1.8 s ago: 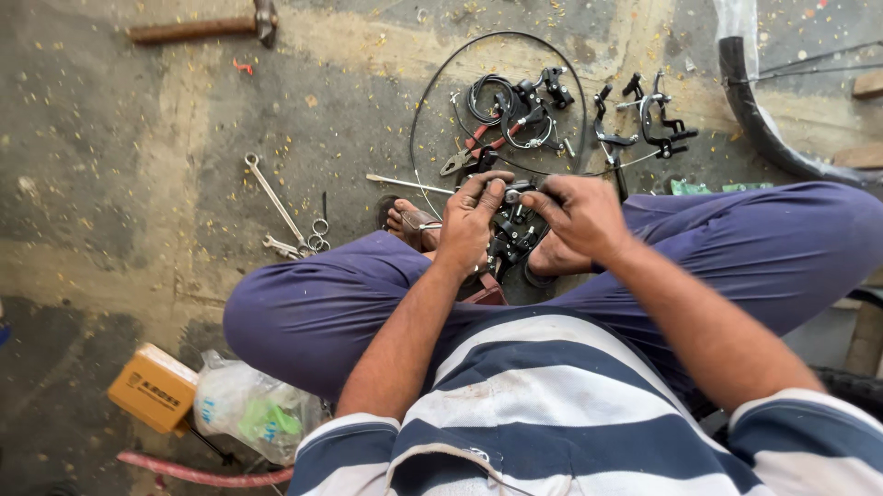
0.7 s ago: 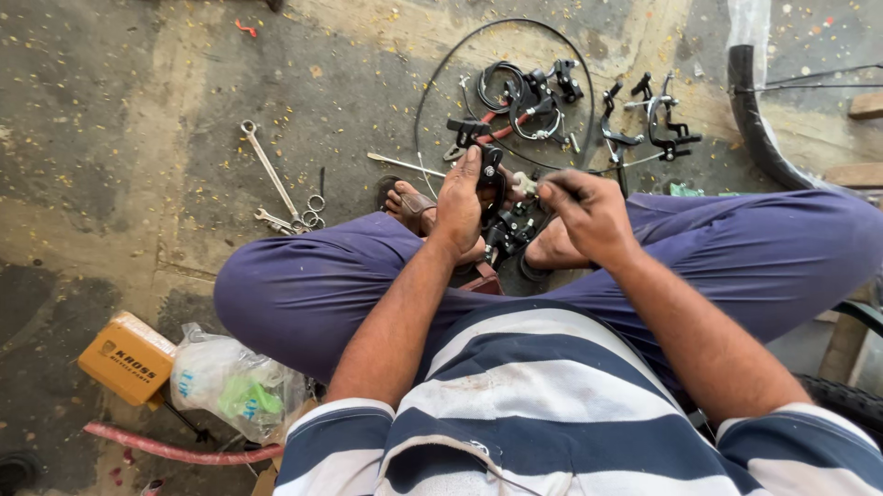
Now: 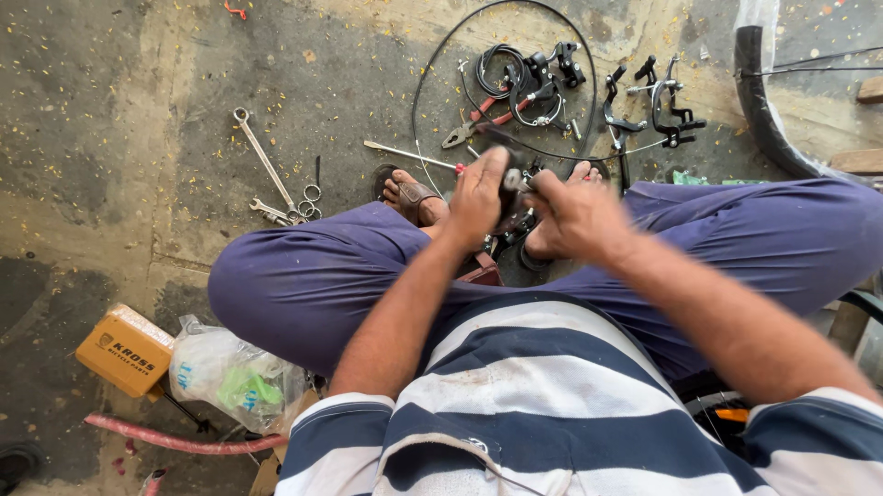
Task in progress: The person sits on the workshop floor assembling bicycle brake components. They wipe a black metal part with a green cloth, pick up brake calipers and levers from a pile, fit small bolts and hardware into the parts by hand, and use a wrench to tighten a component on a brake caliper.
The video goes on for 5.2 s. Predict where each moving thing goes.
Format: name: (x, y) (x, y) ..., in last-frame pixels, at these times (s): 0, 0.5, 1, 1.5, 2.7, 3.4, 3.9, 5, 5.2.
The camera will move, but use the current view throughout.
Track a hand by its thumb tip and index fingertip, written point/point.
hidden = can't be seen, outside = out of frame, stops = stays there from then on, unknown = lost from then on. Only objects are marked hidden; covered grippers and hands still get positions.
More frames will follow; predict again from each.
small silver open-end wrench: (524, 185) (530, 222) (546, 199) (551, 163) (542, 194) (543, 180) hidden (562, 140) (573, 125)
black brake caliper: (505, 172) (514, 202) (521, 203) (518, 173) (515, 165) (511, 167) (517, 167) (522, 158) (524, 132)
left hand: (504, 156)/(516, 170) (500, 159)/(549, 184) (502, 161)/(554, 188) (502, 156)/(527, 161) (515, 161)/(528, 165) (527, 167)/(533, 175) (533, 168)/(533, 184) (556, 207)/(542, 196) (563, 213)/(555, 173)
right hand: (532, 203)/(542, 194) (533, 230)/(536, 189) (552, 214)/(534, 181) (541, 181)/(547, 155) (545, 199)/(551, 198) (540, 189)/(553, 179) (545, 192)/(559, 181) (549, 154)/(544, 152) (558, 161)/(549, 136)

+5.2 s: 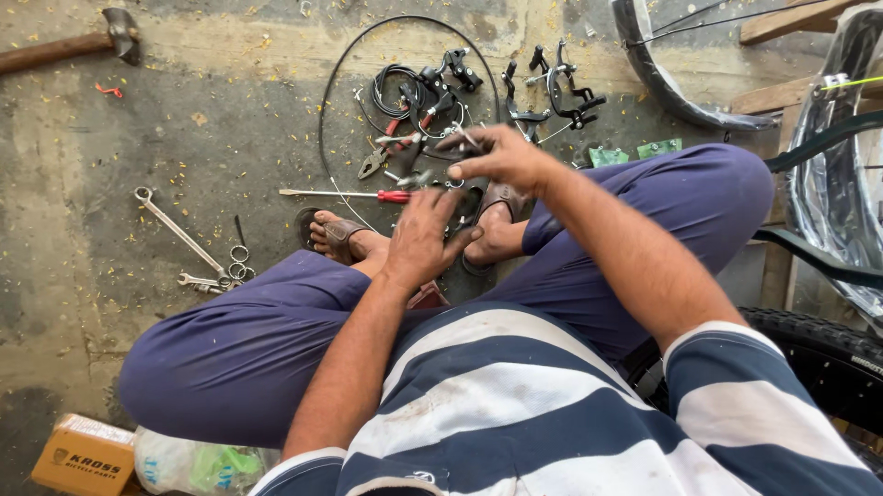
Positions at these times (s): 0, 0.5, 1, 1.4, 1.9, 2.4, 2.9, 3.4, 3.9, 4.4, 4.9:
small silver open-end wrench: (466, 138) (541, 108) (430, 142) (458, 123) (556, 127) (530, 163) (516, 156) (466, 240) (537, 89) (501, 142) (500, 143)
black brake caliper: (421, 156) (561, 72) (572, 109) stops
black brake caliper: (439, 107) (439, 107) (435, 106) (458, 107) (506, 149) (485, 176) (483, 175) (440, 246) (440, 211) (449, 217) (451, 218)
black brake caliper: (454, 73) (454, 73) (454, 80) (453, 94) (454, 196) (382, 164) (422, 197) stops
left hand: (474, 228)/(456, 192) (460, 215)/(442, 189) (450, 210)/(435, 189) (436, 196)/(418, 181) (423, 182)/(453, 184) (360, 166)/(381, 155) (405, 177)/(385, 151) (432, 291)/(458, 234) (457, 260)/(451, 183) stops
right hand: (459, 176)/(448, 152) (548, 115)/(552, 101) (437, 133)/(436, 130) (462, 138)/(467, 133) (529, 148)/(512, 153) (508, 168)/(493, 176) (491, 170)/(491, 185) (445, 267)/(452, 249) (519, 106)/(538, 125) (498, 143)/(519, 147) (494, 147)/(521, 151)

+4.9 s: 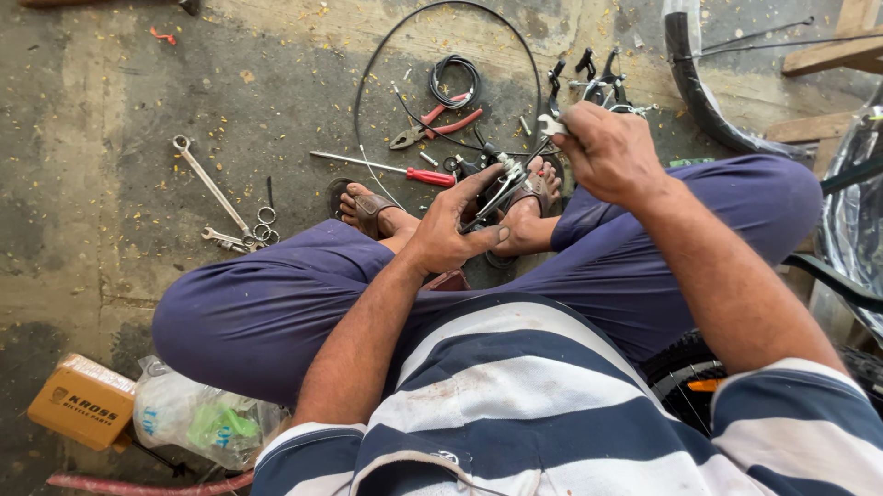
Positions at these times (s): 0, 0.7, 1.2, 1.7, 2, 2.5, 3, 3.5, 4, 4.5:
small silver open-end wrench: (555, 127) (561, 116) (563, 115) (557, 116) (556, 119) (568, 109) (551, 132) (555, 131) (557, 136) (566, 129)
right hand: (549, 130)/(575, 137) (549, 129)/(572, 134) (548, 126)/(571, 132) (549, 125)/(578, 133) (551, 128)/(577, 136) (556, 119)/(562, 134) (549, 145)/(555, 127) (556, 144)/(555, 125) (553, 148)/(557, 128) (558, 143)/(560, 124)

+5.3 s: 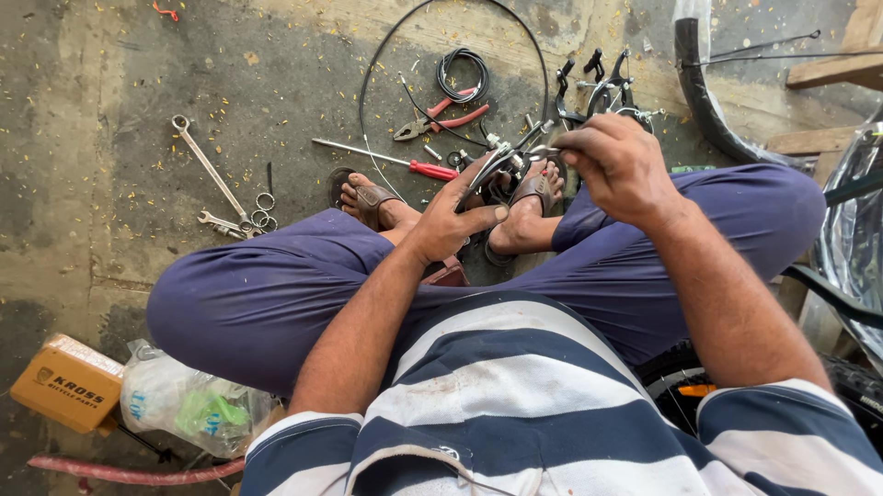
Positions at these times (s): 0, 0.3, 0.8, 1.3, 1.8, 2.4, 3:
small silver open-end wrench: (549, 153) (540, 157) (539, 166) (539, 174) (539, 193) (540, 215) (542, 207)
black brake caliper: (490, 176) (491, 177) (498, 188) (503, 197) (499, 216) (509, 249) (502, 239)
left hand: (502, 214)/(501, 156) (504, 215)/(502, 156) (507, 228)/(506, 163) (506, 236)/(515, 186) (503, 245)/(527, 201) (508, 265)/(537, 264) (502, 257)/(527, 233)
right hand: (564, 151)/(559, 137) (579, 150)/(549, 143) (551, 172)/(554, 157) (540, 185)/(555, 172) (534, 208)/(547, 148) (544, 229)/(555, 188) (531, 216)/(560, 194)

